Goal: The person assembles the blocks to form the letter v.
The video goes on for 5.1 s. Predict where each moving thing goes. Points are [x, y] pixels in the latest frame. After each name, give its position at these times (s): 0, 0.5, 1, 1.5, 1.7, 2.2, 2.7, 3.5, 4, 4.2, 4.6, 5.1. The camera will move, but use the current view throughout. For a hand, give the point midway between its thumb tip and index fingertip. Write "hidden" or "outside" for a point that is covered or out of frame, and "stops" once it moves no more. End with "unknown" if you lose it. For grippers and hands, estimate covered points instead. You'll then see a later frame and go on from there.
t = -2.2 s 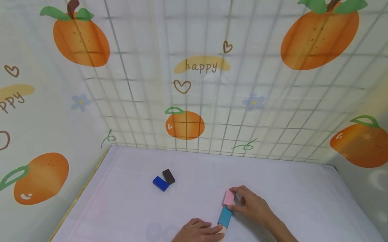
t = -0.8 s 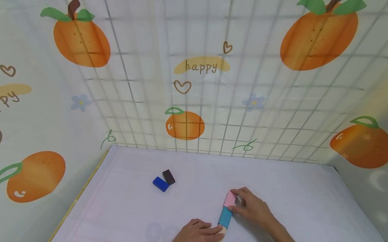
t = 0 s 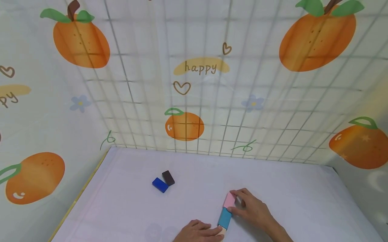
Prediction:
right hand: [240, 197] [240, 197] [240, 197] [239, 197] [239, 197] [239, 195] [241, 194] [234, 210] [225, 214] stops

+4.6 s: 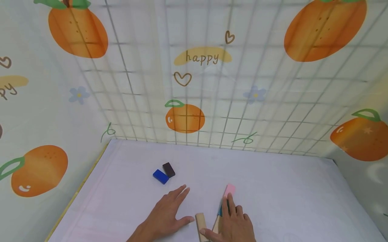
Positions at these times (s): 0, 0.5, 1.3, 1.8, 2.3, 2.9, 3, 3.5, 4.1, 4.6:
left hand: [204, 199] [196, 193] [194, 193] [187, 187] [175, 179] [173, 177] stops

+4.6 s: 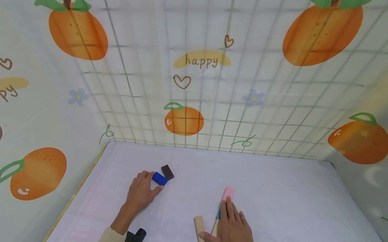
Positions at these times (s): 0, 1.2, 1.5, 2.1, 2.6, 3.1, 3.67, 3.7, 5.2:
dark blue block: [159, 179] [159, 178] [160, 179] [161, 180] [163, 181] [167, 181] [172, 182] [172, 183] [188, 197]
left hand: [172, 177] [173, 176] [174, 176] [175, 177] [177, 178] [181, 178] [185, 179] [185, 180] [201, 193]

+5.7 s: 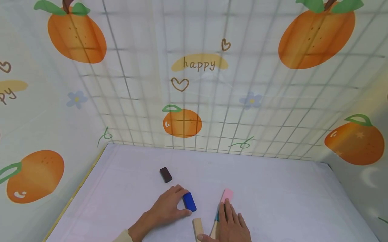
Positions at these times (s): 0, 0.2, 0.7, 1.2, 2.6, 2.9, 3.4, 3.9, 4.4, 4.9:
dark blue block: [189, 202] [190, 203] [193, 206] [193, 208] stops
left hand: [203, 198] [204, 199] [206, 202] [206, 206] [207, 207] [207, 206] [207, 206] [207, 206] [208, 199] [202, 187]

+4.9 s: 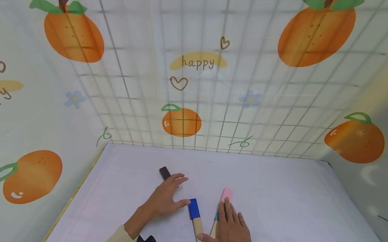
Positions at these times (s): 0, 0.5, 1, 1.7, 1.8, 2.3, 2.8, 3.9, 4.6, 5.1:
left hand: [201, 186] [194, 177] [187, 171] [177, 167] [176, 167] [176, 165] [177, 165] [181, 170] [182, 170] [185, 169]

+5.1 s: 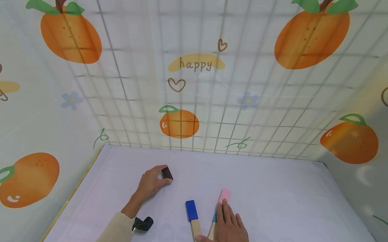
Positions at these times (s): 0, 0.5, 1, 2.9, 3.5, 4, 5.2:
dark brown block: [167, 174] [170, 175] [175, 178] [187, 191] stops
left hand: [182, 171] [186, 172] [190, 175] [203, 186] [203, 188] [201, 190] [202, 195]

